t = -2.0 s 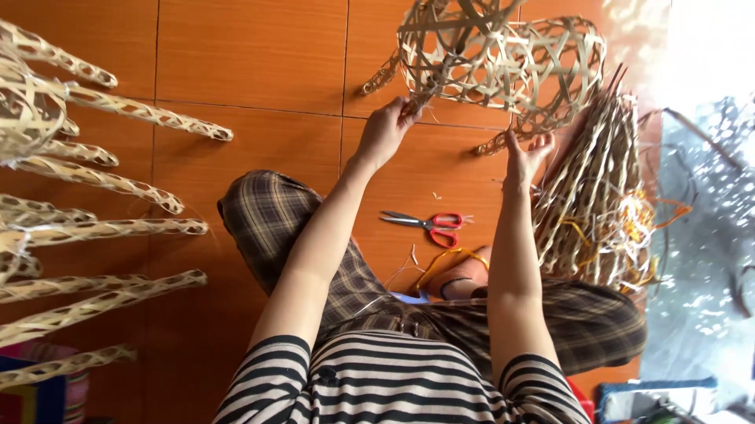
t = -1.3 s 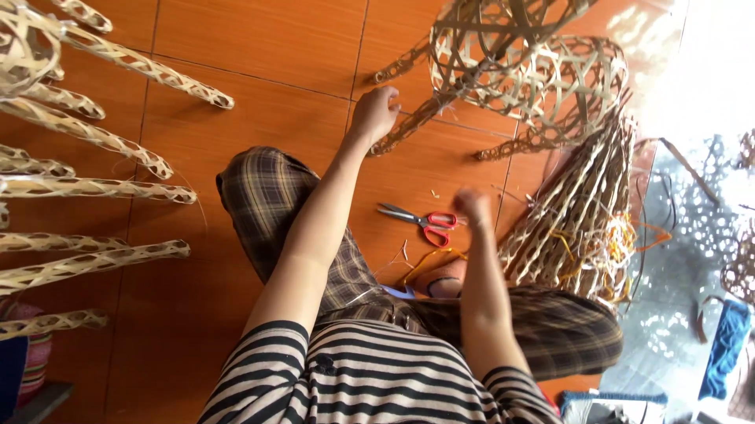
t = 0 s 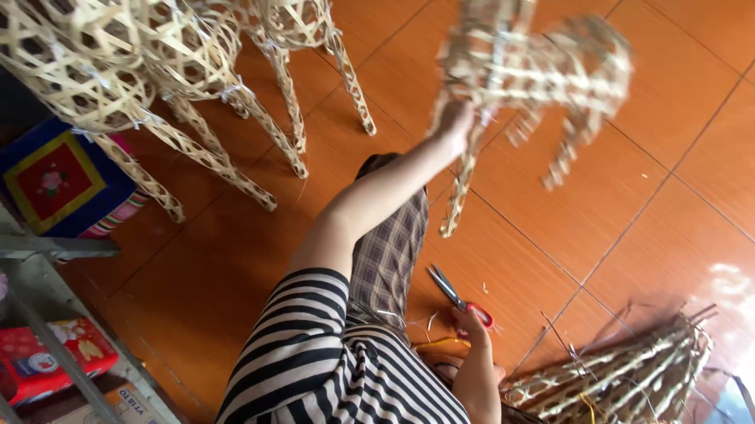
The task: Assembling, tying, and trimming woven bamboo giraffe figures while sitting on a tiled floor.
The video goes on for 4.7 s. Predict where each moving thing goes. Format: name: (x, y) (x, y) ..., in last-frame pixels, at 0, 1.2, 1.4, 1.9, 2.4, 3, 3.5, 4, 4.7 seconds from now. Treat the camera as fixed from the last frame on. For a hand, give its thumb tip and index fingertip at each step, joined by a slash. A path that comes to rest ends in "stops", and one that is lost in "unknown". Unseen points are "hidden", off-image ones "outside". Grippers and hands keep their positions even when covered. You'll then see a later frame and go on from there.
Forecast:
woven bamboo giraffe with tied legs: (528, 71) (359, 44) (359, 44) (359, 44) (359, 44) (359, 44) (359, 44) (375, 62) (256, 53)
woven bamboo giraffe with tied legs: (289, 21) (307, 26) (310, 26) (327, 38) (348, 36) (322, 29) (315, 56) (291, 49) hidden
red-handled scissors: (462, 305) (466, 310) (420, 333) stops
left hand: (480, 100)/(485, 101) (315, 30)/(272, 8) (329, 27)/outside (344, 71)/(287, 23) (362, 91)/(305, 47) (342, 76)/(303, 39) (331, 80)/(275, 38) (358, 112)/(351, 108) (237, 93)/(241, 92)
right hand: (450, 304)/(455, 314) (470, 302)/(470, 315) (497, 276)/(492, 276) (506, 258)/(502, 247) (334, 131)/(344, 60) (304, 113)/(299, 50) (488, 261)/(509, 226) (520, 317)/(531, 301) (506, 312)/(517, 297)

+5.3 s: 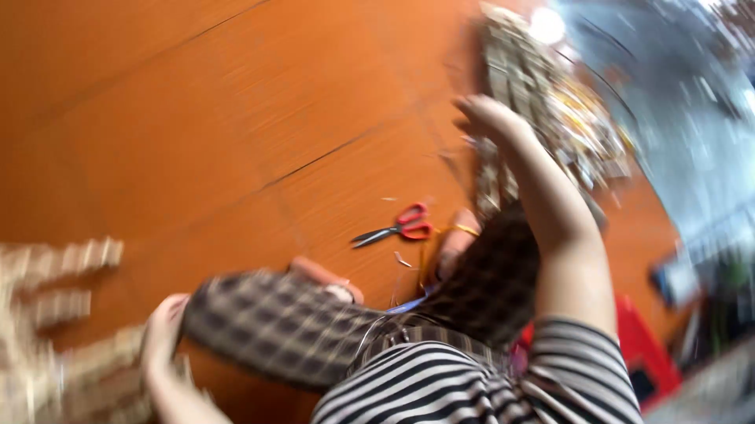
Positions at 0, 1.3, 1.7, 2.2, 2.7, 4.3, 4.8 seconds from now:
long flat bamboo strip: hidden outside outside (623, 21) (513, 59) (466, 63) (466, 63)
bundle of woven bamboo bodies: hidden hidden hidden outside (655, 19) outside outside
S-shaped woven bamboo body: hidden hidden hidden hidden hidden outside (304, 64)
S-shaped woven bamboo body: hidden hidden hidden hidden hidden (717, 20) (341, 42)
left hand: (186, 295)/(198, 293) (400, 158)/(376, 124) (399, 159)/(375, 126) (461, 96)/(465, 108) (472, 73)/(481, 82) (425, 127)/(429, 101) (311, 112)/(299, 82)
right hand: (458, 125)/(459, 109) (522, 18)/(530, 10) outside (549, 93)/(536, 94) (544, 74)/(537, 53) outside (349, 27)/(345, 21)

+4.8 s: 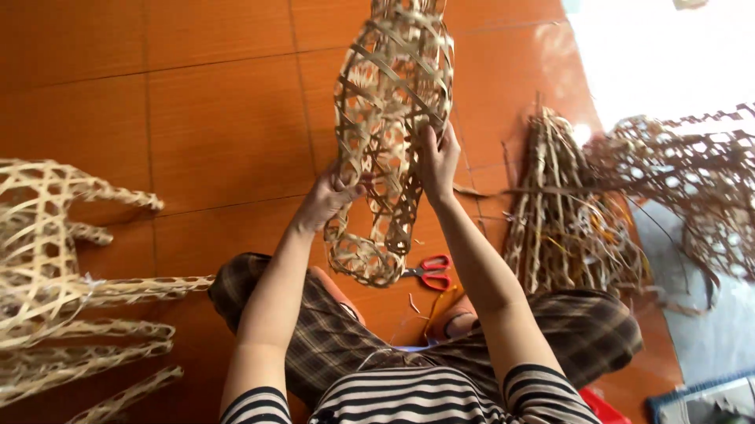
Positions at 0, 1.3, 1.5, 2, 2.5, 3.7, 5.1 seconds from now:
red-handled scissors: (425, 272) (426, 169) (371, 173) (338, 156) (422, 184) (440, 258) (440, 258)
S-shaped woven bamboo body: (372, 141) (313, 160) (313, 155) (305, 147) (315, 155) (340, 114) (396, 116)
S-shaped woven bamboo body: (413, 130) (355, 124) (355, 124) (355, 124) (355, 124) (488, 125) outside
left hand: (361, 188)/(360, 153) (345, 218)/(339, 209) (342, 221)/(341, 219) (344, 206)/(346, 205) (340, 205)/(334, 205) (325, 210)/(314, 187) (400, 188)/(384, 173)
right hand: (428, 125)/(426, 118) (412, 186)/(417, 186) (377, 178)/(374, 191) (339, 159)/(341, 178) (420, 190)/(414, 200) (450, 170)/(471, 162) outside

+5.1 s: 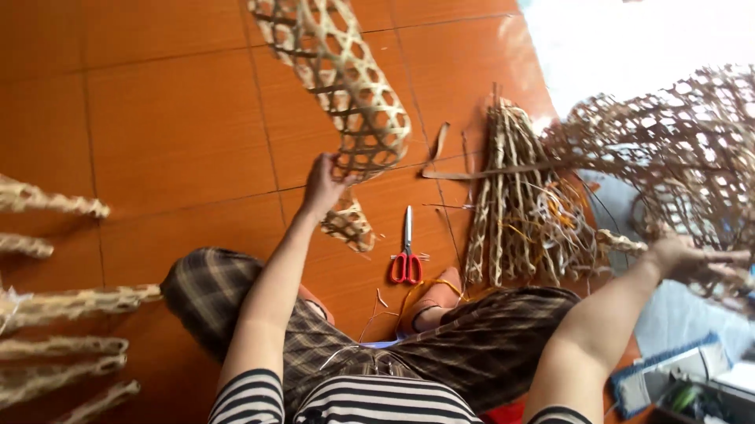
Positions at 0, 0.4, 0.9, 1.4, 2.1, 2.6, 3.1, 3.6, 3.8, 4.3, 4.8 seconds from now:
S-shaped woven bamboo body: (348, 100) (338, 100) (342, 94) (347, 88) (372, 98) (359, 114) (389, 109) (347, 116) (349, 118) (340, 103) (332, 91)
S-shaped woven bamboo body: (702, 253) (585, 290) stops
left hand: (354, 175)/(338, 159) (354, 170)/(340, 157) (353, 171)/(334, 159) (366, 178)/(343, 163) (369, 184)/(364, 163) (282, 364)/(332, 312) outside/(247, 423) (344, 182)/(307, 110) (346, 169)/(299, 104) (322, 131)/(330, 115) (358, 139)/(360, 117)
right hand: (698, 246)/(746, 256) (607, 158)/(623, 147) (367, 258)/(366, 219) (352, 254)/(355, 212) (354, 261)/(351, 216) (349, 245)/(343, 196) (424, 170)/(414, 150) (423, 168)/(400, 149) (399, 157)/(373, 156) (366, 131)/(335, 116) (359, 128)/(332, 115)

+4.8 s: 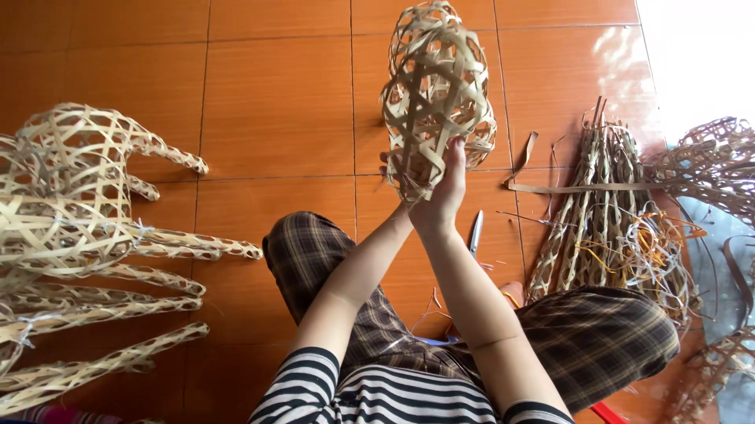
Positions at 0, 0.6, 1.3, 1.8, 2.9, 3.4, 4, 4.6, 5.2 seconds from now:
red-handled scissors: (474, 238) (474, 238) (474, 238) (474, 238) (474, 238) (474, 238) (474, 238) (474, 238) (464, 258)
S-shaped woven bamboo body: (436, 100) (456, 83) (442, 106) (448, 96) (441, 90) (437, 92) (434, 84) (436, 87) (447, 84)
left hand: (447, 150)/(451, 129) (402, 120)/(409, 104) (400, 113)/(405, 120) (435, 154)/(424, 99) (424, 135)/(412, 90) (419, 132)/(411, 94) (417, 134)/(406, 91) (423, 137)/(408, 95) (431, 149)/(416, 105)
right hand: (466, 142)/(437, 125) (482, 126)/(458, 114) (459, 153)/(439, 143) (473, 135)/(447, 129) (412, 184)/(454, 130) (419, 184)/(449, 130) (425, 179)/(440, 136) (440, 170)/(445, 148) (456, 255)/(468, 250)

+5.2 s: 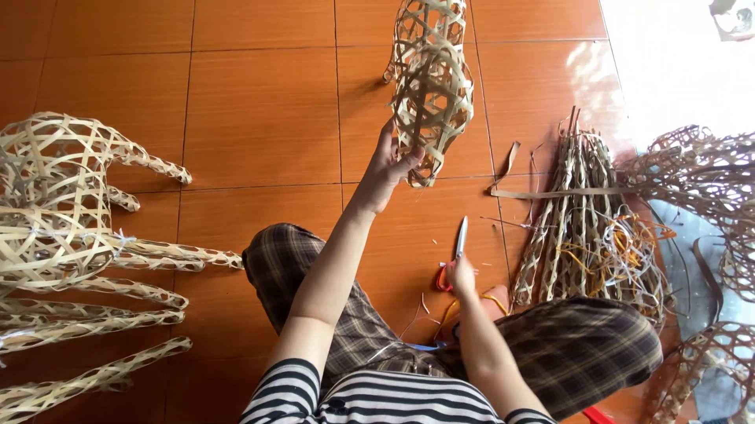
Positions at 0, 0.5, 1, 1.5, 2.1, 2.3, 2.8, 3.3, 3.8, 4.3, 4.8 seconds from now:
red-handled scissors: (454, 260) (453, 263) (465, 217) (419, 224) (430, 216) (430, 215) (435, 215) (436, 211) (420, 248) (427, 241) (421, 228)
S-shaped woven bamboo body: (431, 92) (432, 94) (424, 107) (436, 108) (446, 113) (452, 118) (462, 128) (461, 129) (449, 110) (437, 114) (441, 116)
left hand: (419, 153)/(402, 114) (404, 154)/(402, 127) (402, 150)/(412, 127) (430, 177)/(434, 142) (441, 192)/(443, 148) (444, 192)/(446, 151) (450, 195)/(455, 158) (449, 196)/(454, 158) (427, 166)/(425, 124) (412, 166)/(417, 124) (410, 173)/(418, 128)
right hand: (446, 258)/(458, 252) (451, 261)/(445, 264) (459, 223)/(454, 219) (443, 236)/(411, 238) (450, 226)/(420, 230) (442, 227)/(418, 225) (423, 224)/(418, 228) (422, 222)/(415, 224) (409, 260)/(407, 252) (417, 260)/(415, 243) (424, 248)/(404, 235)

